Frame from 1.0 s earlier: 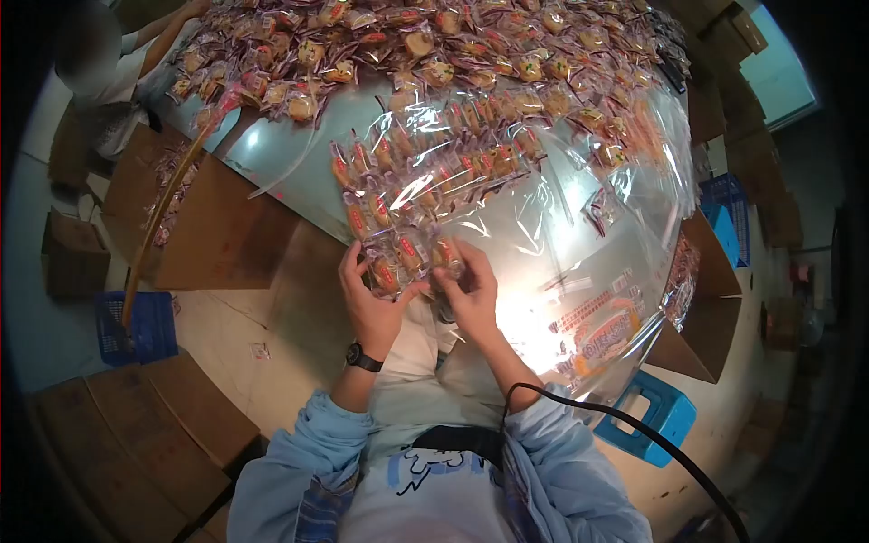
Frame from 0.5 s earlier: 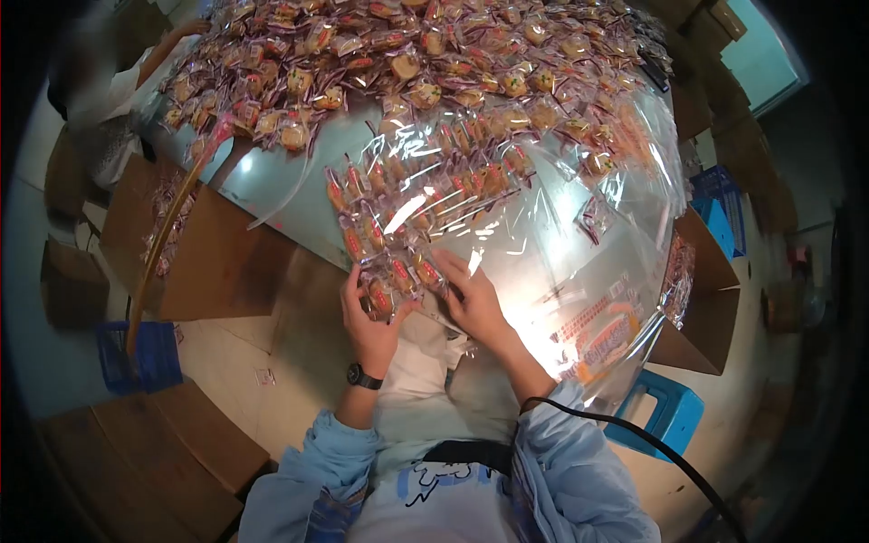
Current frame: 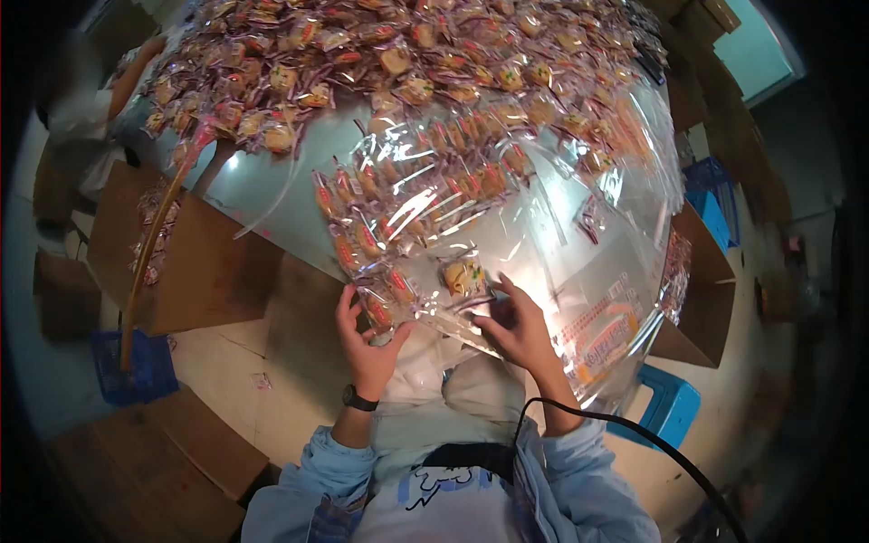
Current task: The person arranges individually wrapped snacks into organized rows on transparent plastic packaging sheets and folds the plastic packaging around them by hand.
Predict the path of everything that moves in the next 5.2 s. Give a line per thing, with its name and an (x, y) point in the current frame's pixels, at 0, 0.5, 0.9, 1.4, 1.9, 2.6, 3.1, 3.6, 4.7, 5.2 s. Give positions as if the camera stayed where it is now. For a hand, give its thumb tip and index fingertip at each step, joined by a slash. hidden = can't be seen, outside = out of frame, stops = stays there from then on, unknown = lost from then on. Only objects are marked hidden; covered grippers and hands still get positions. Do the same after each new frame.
wrapped snack cake with red label: (463, 278) (426, 270) (433, 277) (423, 273) (419, 267) stops
wrapped snack cake with purple edges: hidden hidden hidden hidden hidden hidden (557, 65) (540, 46) (497, 331) (466, 291)
wrapped yellow snack cake: hidden hidden hidden hidden hidden hidden hidden (552, 52) (518, 371) (489, 304)
left hand: (413, 328)/(350, 288) (413, 322)/(351, 284) (404, 333)/(347, 288) (391, 321)/(350, 288) (395, 331)/(340, 295) (354, 309)/(337, 290) (351, 309)/(335, 285) (352, 309)/(326, 288) (476, 355)/(462, 325) (423, 302)/(432, 288)
right hand: (483, 314)/(497, 282) (434, 296)/(434, 264) (446, 303)/(452, 264) (430, 304)/(422, 284) (439, 301)/(451, 259) (539, 131)/(524, 106) (536, 81)/(541, 55) (532, 61)/(554, 33) (497, 365)/(515, 341) (473, 330)/(462, 313)

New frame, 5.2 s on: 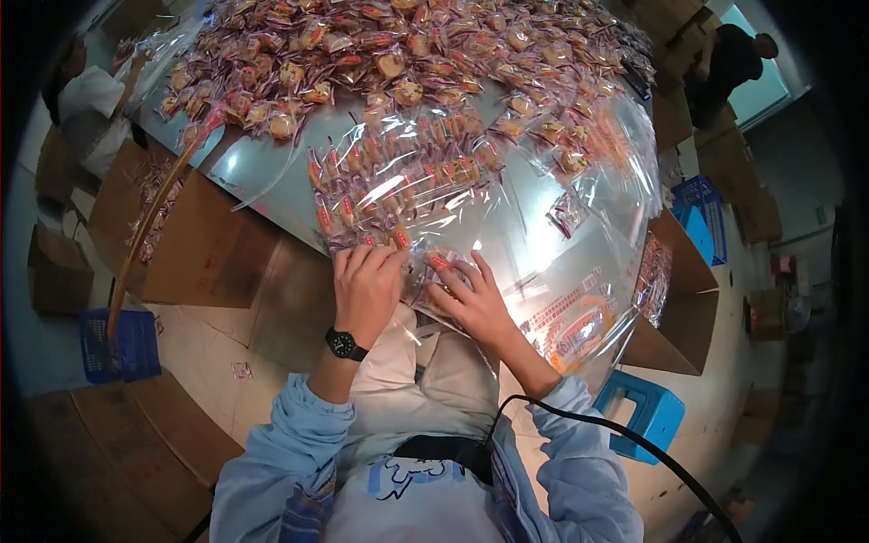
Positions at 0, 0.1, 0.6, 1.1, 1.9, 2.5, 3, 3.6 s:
wrapped snack cake with purple edges: (437, 263) (431, 256) (422, 231) (410, 236) stops
wrapped yellow snack cake: (459, 278) (451, 270) (453, 267) (461, 248) (430, 234) hidden hidden (460, 227)
left hand: (396, 267)/(404, 253) (394, 265)/(404, 252) (381, 260)/(380, 252) (426, 298)/(420, 260) (438, 301)/(428, 256) (436, 312)/(444, 285) (437, 318)/(443, 309) (443, 328)/(448, 316)
right hand: (444, 303)/(433, 284) (435, 294)/(424, 274) (435, 273)/(445, 240) (438, 256)/(452, 225) (432, 258)/(439, 218) (432, 253)/(453, 216) (469, 289)/(473, 270) (545, 265)/(545, 254)

